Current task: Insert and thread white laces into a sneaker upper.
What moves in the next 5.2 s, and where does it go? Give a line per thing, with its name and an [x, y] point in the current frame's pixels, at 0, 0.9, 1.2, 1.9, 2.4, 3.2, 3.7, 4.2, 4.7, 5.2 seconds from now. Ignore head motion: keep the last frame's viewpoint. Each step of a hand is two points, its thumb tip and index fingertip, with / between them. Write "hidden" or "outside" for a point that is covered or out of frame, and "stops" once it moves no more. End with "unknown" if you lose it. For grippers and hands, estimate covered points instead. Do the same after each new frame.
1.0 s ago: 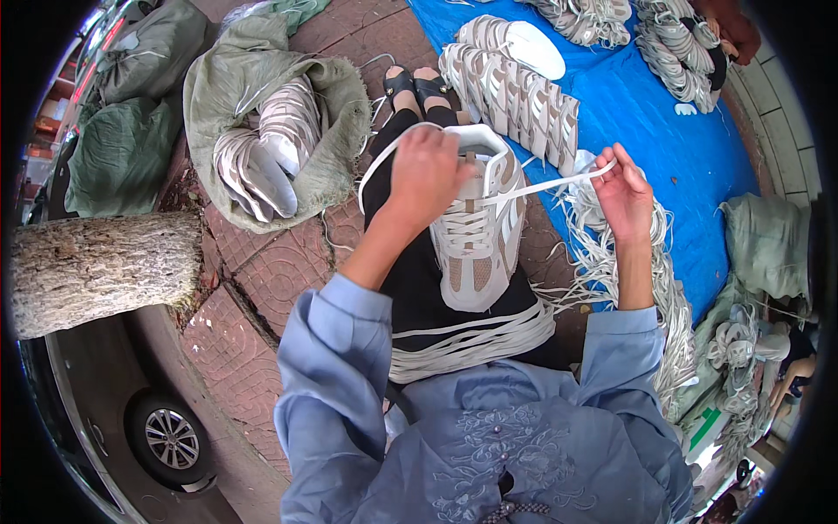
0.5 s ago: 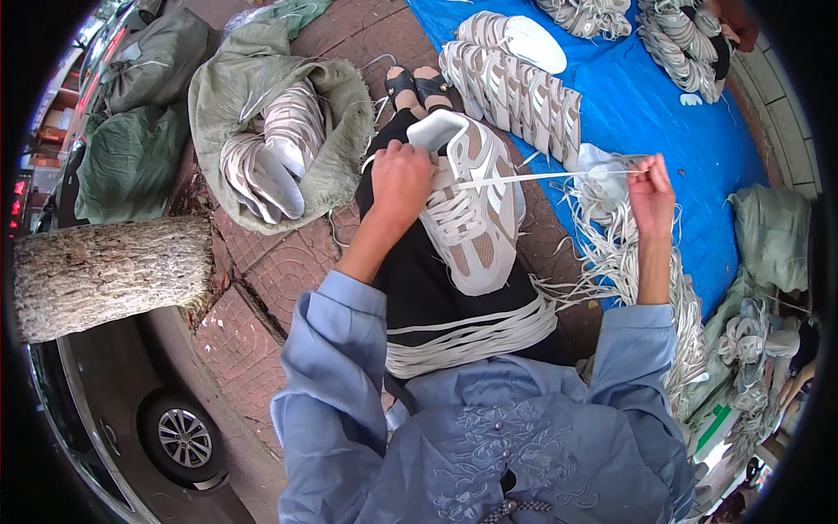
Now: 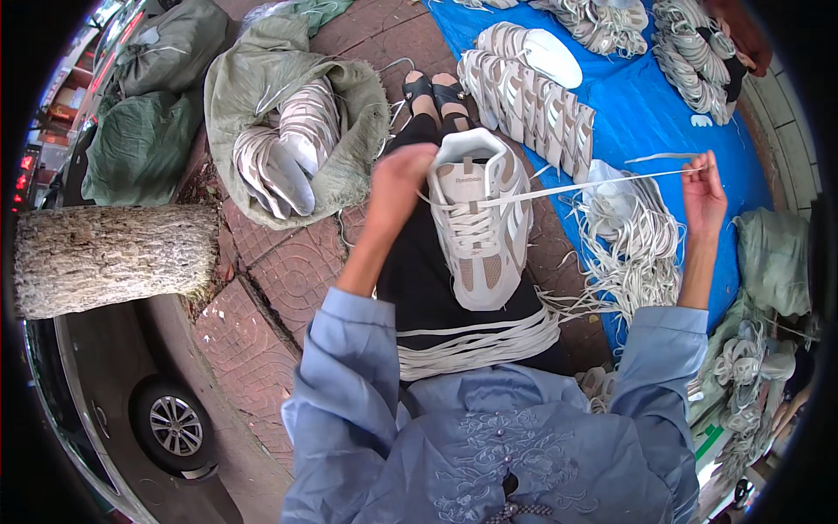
white flat shoelace: [474, 212] [477, 214] [473, 215] [459, 219] [467, 224] [480, 218] [470, 226] [474, 227] [474, 230] [470, 219]
left hand: [420, 160]/[426, 152] [160, 270]/[161, 263] [196, 231]/[200, 223] [256, 194]/[264, 183] [434, 205]/[436, 203] [450, 218]/[449, 212] [442, 211]/[442, 213] [471, 199]/[472, 197] [484, 202]/[484, 207] [432, 210]/[440, 215]
right hand: [714, 171]/[706, 151] [742, 183]/[739, 175] [683, 156]/[677, 148] [469, 209]/[463, 209] [462, 214]/[459, 211] [514, 211]/[509, 209] [494, 228]/[497, 226] [502, 213]/[503, 212] [500, 213]/[506, 211] [475, 236]/[475, 221]

